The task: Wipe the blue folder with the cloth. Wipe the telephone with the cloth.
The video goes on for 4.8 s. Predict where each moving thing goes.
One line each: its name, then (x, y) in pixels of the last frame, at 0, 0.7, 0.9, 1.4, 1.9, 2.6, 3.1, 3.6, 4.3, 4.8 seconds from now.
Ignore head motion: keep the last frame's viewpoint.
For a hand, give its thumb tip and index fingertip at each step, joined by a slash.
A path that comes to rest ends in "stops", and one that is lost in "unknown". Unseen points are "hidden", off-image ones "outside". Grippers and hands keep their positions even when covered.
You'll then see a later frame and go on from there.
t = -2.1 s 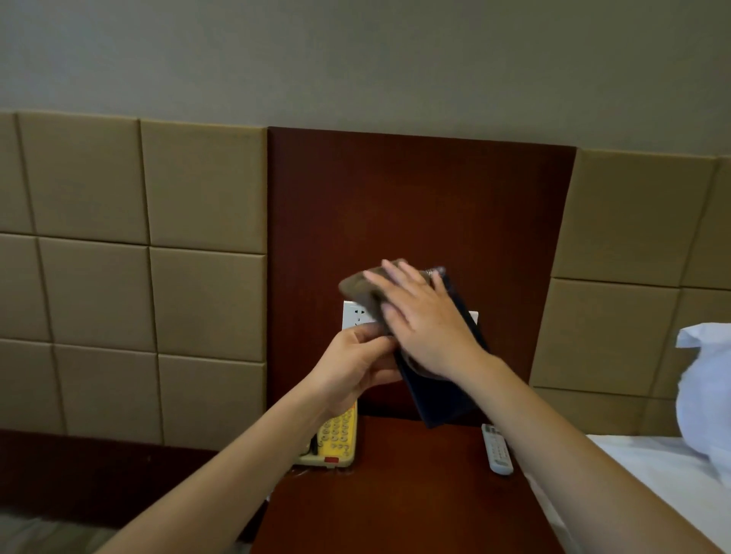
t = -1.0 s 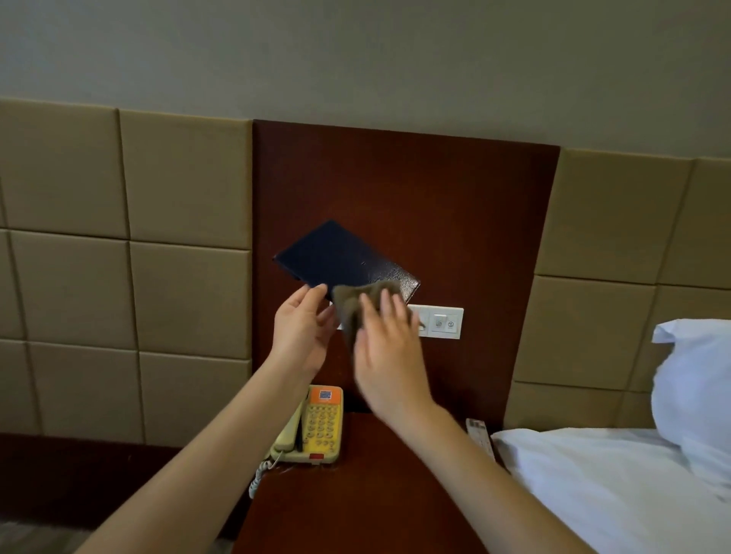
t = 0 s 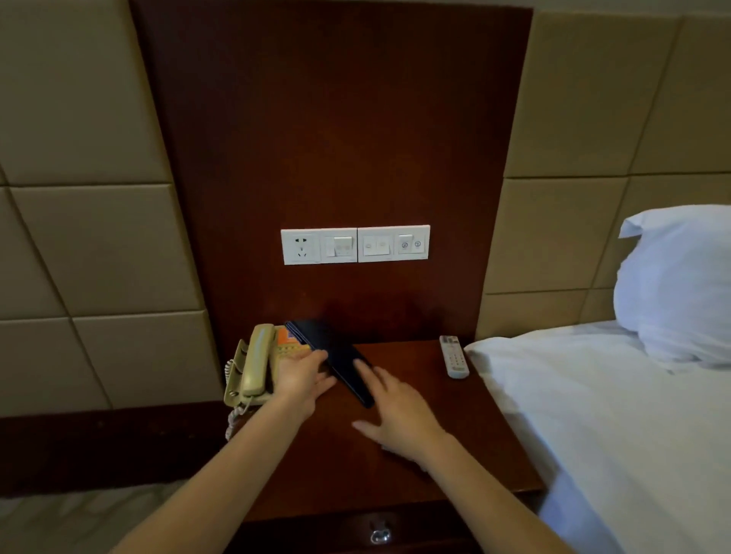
dark blue folder: (337, 356) (412, 369) (406, 365) (426, 359) (424, 365) stops
brown cloth: (411, 392) (417, 444) (417, 444) (417, 444) (417, 444) (338, 412) (234, 437) (223, 419) (273, 327) (292, 297)
black pen: hidden (270, 374) (270, 374) (270, 374) (270, 374) (270, 374) (270, 374) (271, 382) (255, 299) (256, 270)
left hand: (327, 352)/(324, 348) (385, 391)/(386, 388) (379, 386)/(377, 382) (402, 378)/(401, 373) (402, 386)/(403, 392) (332, 389)/(327, 387) (238, 394)/(236, 404) (211, 385)/(217, 393) (252, 325)/(268, 318) (275, 283)/(286, 284)
right hand: (356, 416)/(359, 357) (428, 372)/(434, 380) (449, 371)/(457, 360) (456, 371)/(466, 356) (452, 379)/(456, 368) (371, 376)/(372, 386) (295, 392)/(298, 395) (267, 385)/(275, 375) (287, 324)/(282, 319) (299, 306)/(298, 304)

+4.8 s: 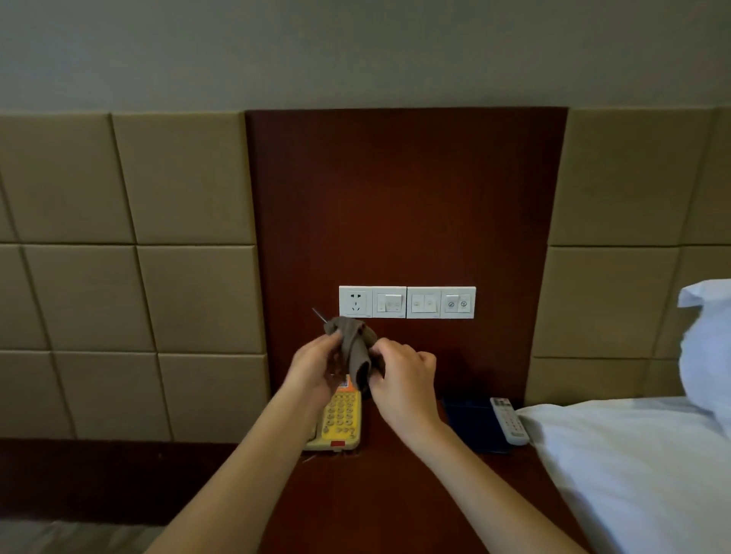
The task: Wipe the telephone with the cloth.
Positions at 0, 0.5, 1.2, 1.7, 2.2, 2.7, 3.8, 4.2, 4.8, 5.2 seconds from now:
brown cloth: (356, 348) (305, 342) (367, 349) (351, 347) (289, 370) (380, 443) (356, 461) (357, 461) (335, 455) (313, 459)
black pen: (329, 323) (372, 381) (398, 356) (389, 362) (381, 368) hidden (451, 461) (445, 436) (453, 453) (453, 453)
left hand: (342, 335)/(351, 336) (298, 330)/(306, 318) (353, 338)/(361, 329) (336, 333)/(349, 329) (275, 357)/(279, 350) (398, 399)/(400, 396) (363, 430)/(358, 427) (360, 436)/(357, 426) (338, 433)/(332, 427) (320, 436)/(306, 437)
right hand: (365, 357)/(363, 355) (398, 361)/(390, 359) (403, 351)/(401, 356) (389, 360)/(385, 362) (416, 377)/(413, 383) (404, 391)/(400, 396) (464, 471)/(468, 474) (432, 446)/(440, 446) (350, 425)/(344, 429) (345, 422)/(346, 420)

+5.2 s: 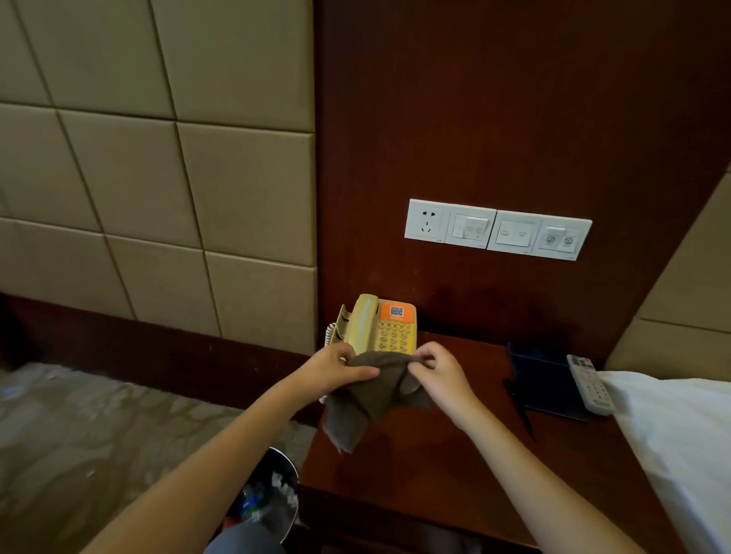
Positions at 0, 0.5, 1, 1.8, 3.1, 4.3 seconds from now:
brown cloth: (368, 394) (372, 437) (400, 414) (395, 474) (362, 338) (372, 323)
left hand: (379, 372)/(361, 369) (382, 451)/(373, 413) (419, 418)/(392, 388) (400, 495)/(387, 445) (350, 356)/(341, 339) (357, 371)/(339, 351)
right hand: (408, 361)/(409, 358) (382, 445)/(379, 416) (412, 422)/(417, 395) (409, 489)/(411, 454) (348, 349)/(339, 331) (355, 327)/(348, 313)

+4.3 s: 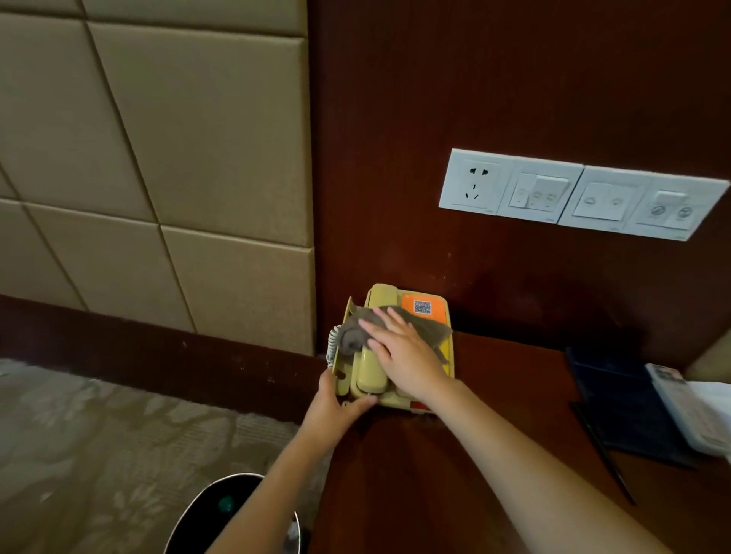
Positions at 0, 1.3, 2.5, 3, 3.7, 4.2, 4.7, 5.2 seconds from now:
brown cloth: (394, 328) (432, 379) (439, 355) (522, 395) (430, 397) (401, 405) (425, 374) (406, 330)
yellow corded telephone: (394, 353) (392, 345) (403, 337) (364, 343) (320, 351) (327, 334) (310, 327) (290, 316)
left hand: (375, 398)/(349, 365) (374, 397)/(345, 366) (388, 335)/(349, 332) (330, 342)/(327, 353) (266, 354)/(277, 361) (274, 336)/(285, 343) (261, 328)/(275, 337) (234, 315)/(252, 324)
right hand: (371, 335)/(360, 314) (436, 399)/(430, 369) (445, 367)/(447, 341) (493, 407)/(497, 391) (423, 423)/(416, 383) (388, 431)/(383, 393) (425, 394)/(416, 363) (389, 342)/(396, 319)

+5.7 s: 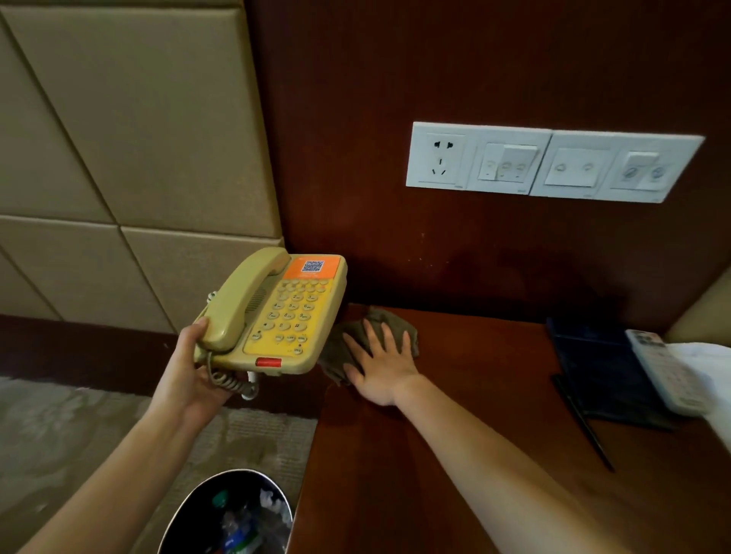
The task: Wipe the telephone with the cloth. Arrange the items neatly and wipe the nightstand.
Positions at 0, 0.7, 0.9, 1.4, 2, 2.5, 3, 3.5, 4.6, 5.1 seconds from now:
brown cloth: (365, 343) (341, 444) (363, 369) (362, 310) (345, 386) (476, 458) (341, 484) (435, 469) stops
yellow corded telephone: (274, 311) (250, 320) (255, 323) (246, 312) (246, 307) (255, 349) (258, 325) (347, 343) (374, 334) (378, 336)
left hand: (212, 320)/(235, 332) (173, 335)/(209, 347) (182, 336)/(218, 347) (177, 324)/(207, 332) (163, 320)/(199, 328) (164, 375)/(217, 382) (164, 347)/(203, 350) (300, 341)/(312, 349) (344, 353)/(327, 366) (357, 386)/(332, 367)
right hand: (345, 363)/(346, 331) (333, 483)/(319, 435) (358, 387)/(351, 357) (347, 318)/(349, 295) (325, 413)/(321, 378) (465, 503)/(455, 440) (316, 534)/(312, 474) (414, 368)/(404, 374) (425, 350)/(419, 356) (468, 423)/(457, 390)

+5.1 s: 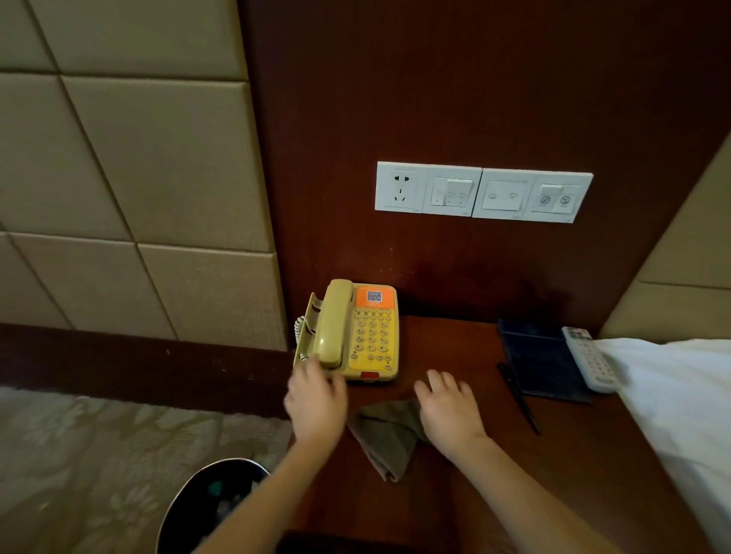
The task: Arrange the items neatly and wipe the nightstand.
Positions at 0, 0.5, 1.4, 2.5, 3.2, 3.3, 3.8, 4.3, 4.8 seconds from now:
brown cloth: (394, 434) (428, 431) (453, 508) (418, 418) (344, 460) (360, 471) (624, 534) (505, 481) (470, 467)
left hand: (333, 367)/(314, 354) (422, 433)/(411, 401) (404, 446)/(390, 458) (410, 422)/(402, 388) (339, 487)/(320, 427) (365, 495)/(341, 432) (622, 553)/(588, 485) (500, 489)/(479, 437) (461, 463)/(437, 413)
right hand: (423, 398)/(416, 374) (438, 452)/(440, 408) (486, 433)/(496, 463) (415, 415)/(432, 382) (343, 473)/(361, 424) (365, 482)/(380, 431) (626, 550)/(641, 498) (505, 486)/(523, 444) (529, 413)/(540, 404)

